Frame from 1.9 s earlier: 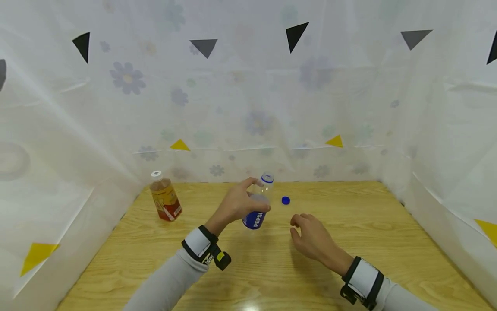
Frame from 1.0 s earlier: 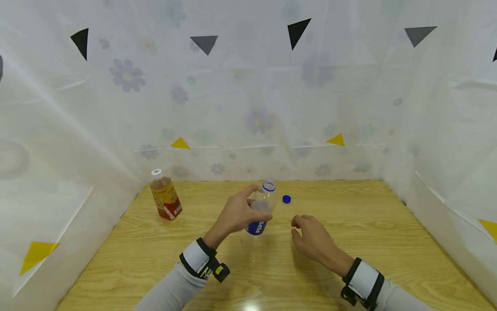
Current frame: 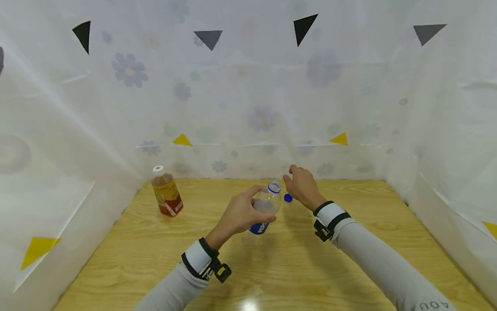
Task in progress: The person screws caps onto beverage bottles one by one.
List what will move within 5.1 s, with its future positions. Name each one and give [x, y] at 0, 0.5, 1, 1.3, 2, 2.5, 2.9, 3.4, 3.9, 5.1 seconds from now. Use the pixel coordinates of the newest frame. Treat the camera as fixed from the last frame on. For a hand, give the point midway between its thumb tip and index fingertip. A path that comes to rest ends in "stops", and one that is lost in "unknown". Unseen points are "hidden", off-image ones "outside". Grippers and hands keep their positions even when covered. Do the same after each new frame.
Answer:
blue bottle cap: [288, 198] [288, 198] [287, 197] [287, 197] [291, 180] [294, 208] [291, 226] [291, 223] [290, 189] [278, 190]
right hand: [289, 176] [288, 189] [289, 198] [290, 199] [288, 179] [290, 208] [291, 225] [286, 222] [288, 189] [277, 188]

